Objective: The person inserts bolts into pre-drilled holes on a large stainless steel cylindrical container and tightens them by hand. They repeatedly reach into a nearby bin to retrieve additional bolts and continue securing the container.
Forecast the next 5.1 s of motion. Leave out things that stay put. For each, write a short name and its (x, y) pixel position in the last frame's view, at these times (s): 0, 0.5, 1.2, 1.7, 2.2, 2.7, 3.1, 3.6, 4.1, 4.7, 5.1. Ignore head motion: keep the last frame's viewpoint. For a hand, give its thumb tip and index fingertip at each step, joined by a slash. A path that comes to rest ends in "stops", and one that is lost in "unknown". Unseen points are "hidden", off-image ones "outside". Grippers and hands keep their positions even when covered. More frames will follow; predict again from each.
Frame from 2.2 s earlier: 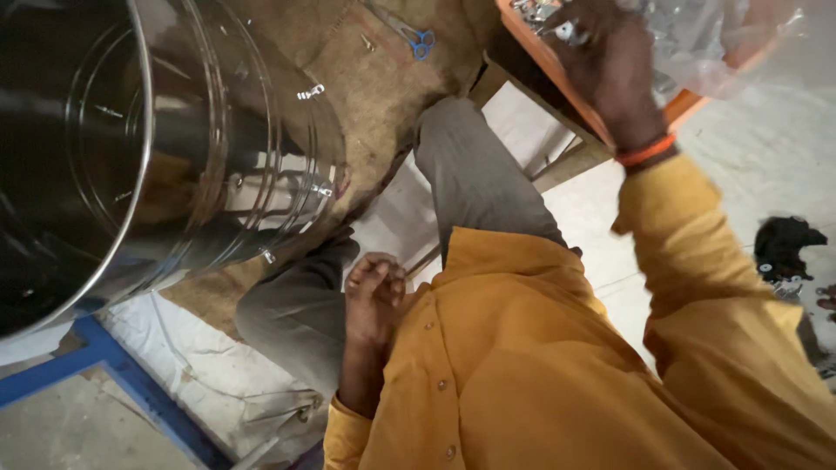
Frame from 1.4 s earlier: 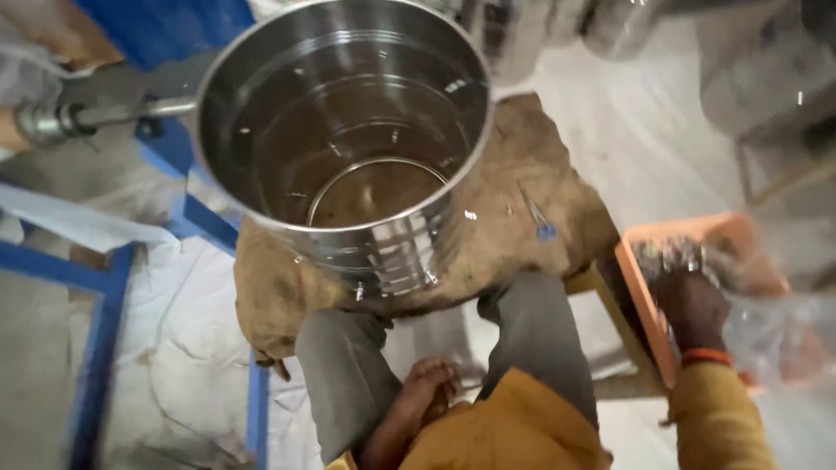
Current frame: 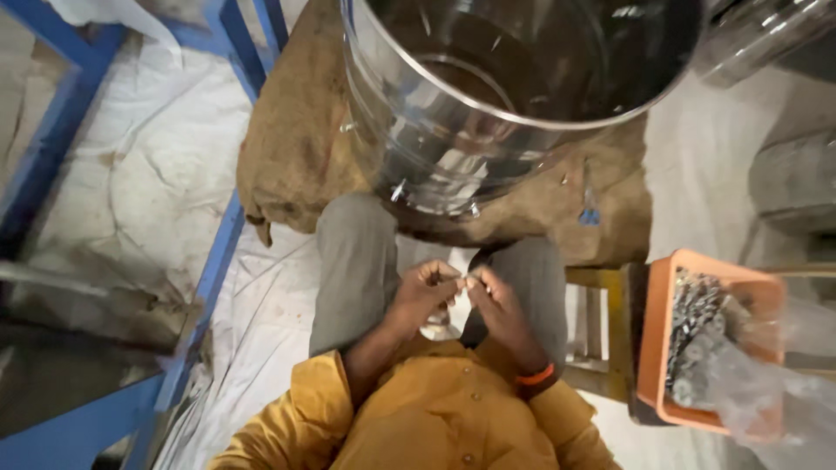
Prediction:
small silver eye bolt: (465, 279) (493, 273) (484, 285) (479, 286) (536, 257) (573, 217) (608, 179) (659, 124) (655, 149) (630, 154) (615, 157)
flat metal washer: hidden (467, 270) (479, 282) (481, 288) (534, 258) (571, 217) (605, 178) (656, 121) (652, 146) hidden hidden
left hand: (465, 277)/(463, 278) (462, 271)/(459, 277) (469, 285)/(464, 283) (479, 301)/(476, 296) (443, 298)/(458, 286) (411, 281)/(427, 277) (408, 273)/(421, 261) (553, 128)/(581, 104) (583, 106)/(598, 114) (594, 116)/(592, 115) (582, 118)/(587, 118)
right hand: (469, 280)/(467, 287) (495, 284)/(491, 270) (486, 288)/(492, 277) (485, 290)/(483, 278) (544, 264)/(543, 251) (614, 171)/(616, 170) (634, 156)/(636, 154) (661, 137)/(680, 133) (660, 158)/(667, 147) (650, 146)/(641, 148) (627, 158)/(625, 154)

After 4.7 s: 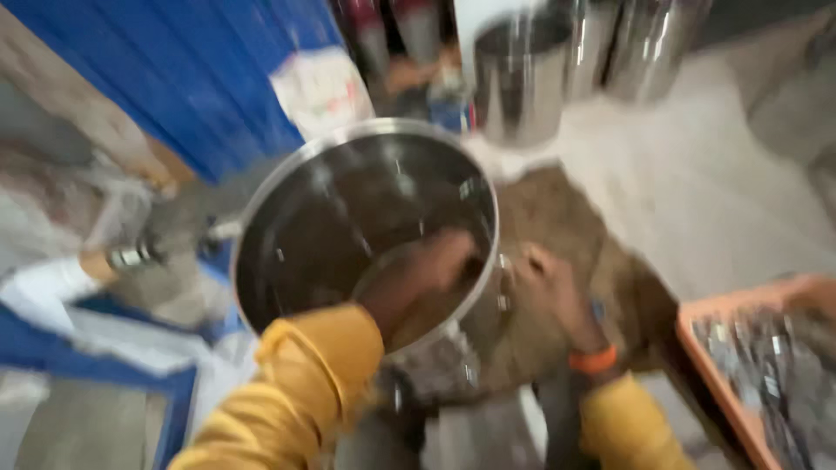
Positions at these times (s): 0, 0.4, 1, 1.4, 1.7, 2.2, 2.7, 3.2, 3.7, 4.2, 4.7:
left hand: (473, 270)/(475, 268) (463, 278)/(468, 275) (473, 267)/(477, 269) (489, 262)/(491, 262) (492, 267)/(494, 264) (494, 269)/(496, 266) (493, 276)/(496, 265) (497, 274)/(497, 267) stops
right hand: (512, 273)/(511, 277) (511, 285)/(511, 282) (507, 284)/(505, 278) (514, 284)/(528, 288) (515, 282)/(515, 287) (512, 282)/(517, 288) (510, 285)/(508, 278) (509, 280)/(508, 285) (513, 286)/(519, 291) stops

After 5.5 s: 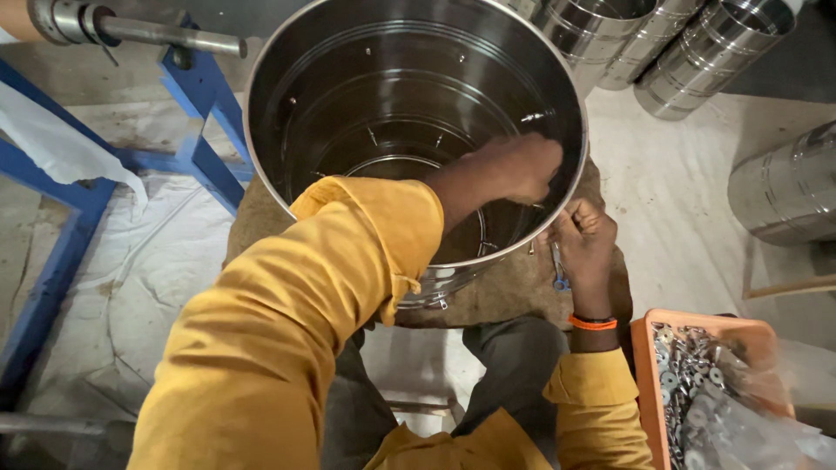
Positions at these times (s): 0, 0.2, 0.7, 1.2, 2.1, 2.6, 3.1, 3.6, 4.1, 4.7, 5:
left hand: (535, 187)/(539, 179) (530, 198)/(537, 194) (551, 183)/(550, 175) (542, 190)/(544, 187) (534, 203)/(539, 189) (541, 190)/(546, 184) (541, 189)/(550, 183) (546, 186)/(551, 183) (544, 193)/(548, 183) (544, 199)/(542, 190) (536, 204)/(533, 199)

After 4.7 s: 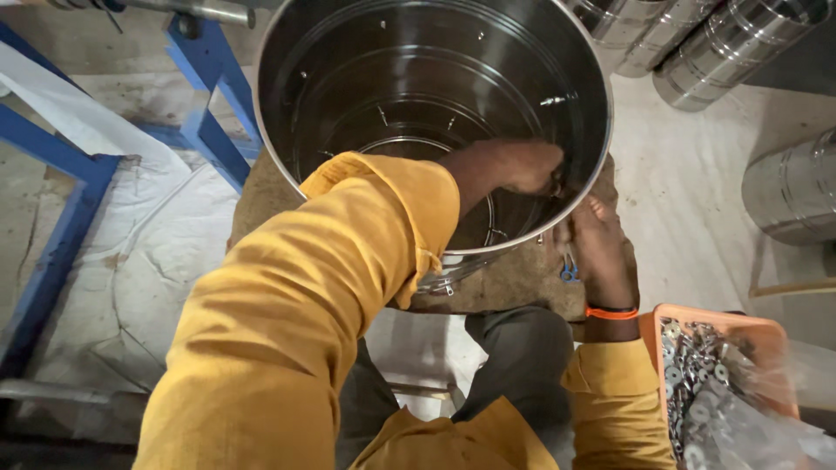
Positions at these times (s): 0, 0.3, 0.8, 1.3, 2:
left hand: (552, 190)/(551, 180) (544, 195)/(541, 190) (538, 176)/(546, 171) (535, 180)/(550, 174) (546, 182)/(541, 180)
right hand: (570, 195)/(562, 200) (560, 207)/(572, 202) (571, 180)/(563, 196) (576, 201)/(587, 203) (578, 241)/(567, 238)

